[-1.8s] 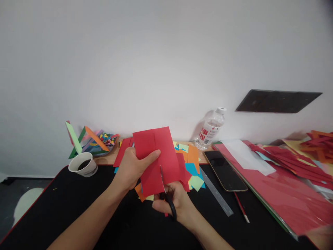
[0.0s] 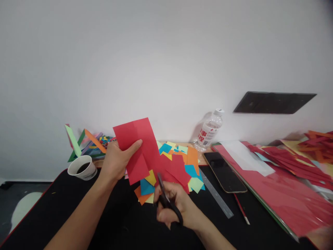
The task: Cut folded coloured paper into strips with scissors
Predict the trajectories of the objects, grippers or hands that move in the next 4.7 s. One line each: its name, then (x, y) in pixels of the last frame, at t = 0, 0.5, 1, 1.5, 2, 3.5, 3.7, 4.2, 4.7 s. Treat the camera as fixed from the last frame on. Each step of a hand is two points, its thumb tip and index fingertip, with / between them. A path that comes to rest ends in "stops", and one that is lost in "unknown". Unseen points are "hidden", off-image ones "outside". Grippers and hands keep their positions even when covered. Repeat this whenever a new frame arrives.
black-handled scissors: (164, 197) (163, 195) (168, 195) (168, 194) (168, 194) (171, 193) stops
small red folded paper: (137, 148) (151, 161) (157, 168) (157, 168) (157, 168) (159, 173) stops
left hand: (145, 142)/(141, 142) (156, 147)/(152, 151) (162, 154)/(153, 164) (162, 154)/(155, 162) (161, 153)/(155, 163) (163, 154)/(155, 168) (163, 154)/(155, 169) (163, 153)/(157, 168) (163, 154)/(158, 168)
right hand: (156, 221)/(155, 198) (150, 212)/(152, 190) (151, 207)/(154, 197) (150, 208)/(155, 198) (150, 202)/(153, 196) (154, 187)/(151, 193) (153, 186)/(150, 190) (157, 182)/(150, 188) (158, 183)/(158, 197)

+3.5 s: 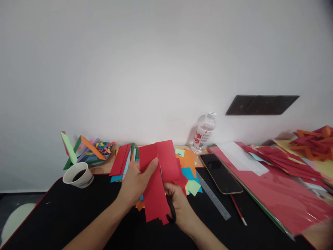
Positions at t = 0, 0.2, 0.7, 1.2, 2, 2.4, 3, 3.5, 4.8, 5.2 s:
black-handled scissors: (168, 197) (167, 197) (168, 197) (167, 196) (161, 211) outside outside outside (168, 175) (172, 176)
small red folded paper: (156, 178) (155, 178) (155, 178) (155, 178) (146, 183) stops
wide red creased paper: (121, 160) (121, 160) (121, 160) (121, 160) (121, 160) (121, 160) (123, 157) (125, 155) (153, 174) (147, 174)
left hand: (159, 159)/(151, 173) (158, 158)/(151, 173) (159, 158)/(153, 173) (159, 158)/(155, 172) (143, 153)/(140, 149) (137, 153)/(132, 150) unknown
right hand: (150, 192)/(148, 199) (150, 191)/(147, 196) (154, 187)/(147, 194) (154, 188)/(155, 203) (141, 217)/(151, 203) outside/(95, 245) outside outside (155, 178)/(162, 170) (160, 178)/(163, 172)

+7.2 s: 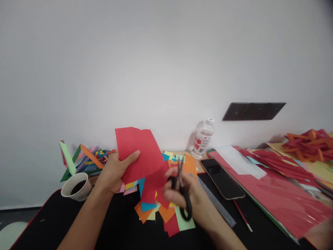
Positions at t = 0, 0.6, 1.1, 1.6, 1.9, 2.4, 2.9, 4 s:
black-handled scissors: (181, 186) (155, 205) (162, 201) stops
wide red creased paper: (138, 153) (142, 152) (150, 157) stops
left hand: (144, 151)/(141, 152) (145, 150)/(142, 150) (153, 155)/(151, 156) (153, 156)/(151, 157) stops
right hand: (163, 194)/(166, 179) (141, 236)/(144, 210) (148, 222)/(149, 205) (148, 221)/(151, 206) (148, 220)/(152, 208) (149, 220)/(150, 206) (151, 218)/(152, 207) (149, 218)/(152, 209)

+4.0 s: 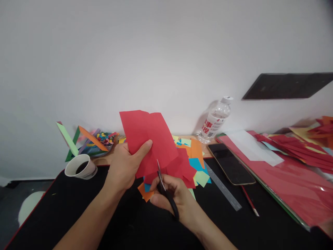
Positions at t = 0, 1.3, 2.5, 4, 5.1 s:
wide red creased paper: (149, 141) (153, 144) (154, 145) (153, 145) (156, 147)
left hand: (152, 141)/(151, 141) (155, 145)/(155, 148) (158, 146)/(157, 151) (155, 146)/(153, 150) (162, 147)/(160, 159)
right hand: (147, 206)/(152, 194) (148, 209)/(152, 192) (147, 207)/(152, 192) (147, 198)/(151, 194) (146, 200)/(154, 193)

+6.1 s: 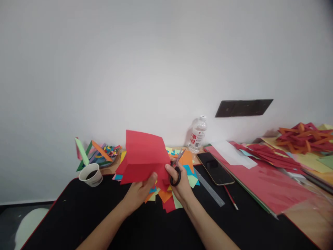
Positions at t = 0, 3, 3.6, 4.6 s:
black-handled scissors: (175, 167) hidden (179, 162) (160, 184)
wide red creased paper: (146, 157) (149, 161) (155, 157) (148, 152)
left hand: (158, 173)/(158, 166) (157, 160)/(155, 154) (160, 155)/(160, 152) (154, 150)/(149, 148)

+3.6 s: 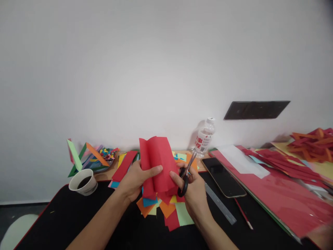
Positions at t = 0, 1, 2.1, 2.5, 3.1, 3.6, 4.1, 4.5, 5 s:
black-handled scissors: (186, 174) (163, 202) (163, 202) stops
wide red creased paper: (158, 167) (150, 160) (150, 160) (148, 158) (149, 159) (148, 159) (149, 159) (149, 159) (151, 161)
left hand: (165, 165)/(163, 160) (157, 159)/(151, 155) (157, 159)/(151, 156) (156, 159)/(150, 156) (156, 159)/(151, 156) (156, 159)/(150, 156) (156, 158)/(149, 155) (156, 158)/(149, 155) (158, 159)/(152, 157)
right hand: (169, 174)/(177, 167) (150, 222)/(150, 203) (150, 217)/(151, 203) (150, 218)/(151, 203) (149, 217)/(151, 202) (150, 216)/(152, 203) (150, 216)/(153, 204) (151, 214)/(154, 207) (148, 216)/(152, 201)

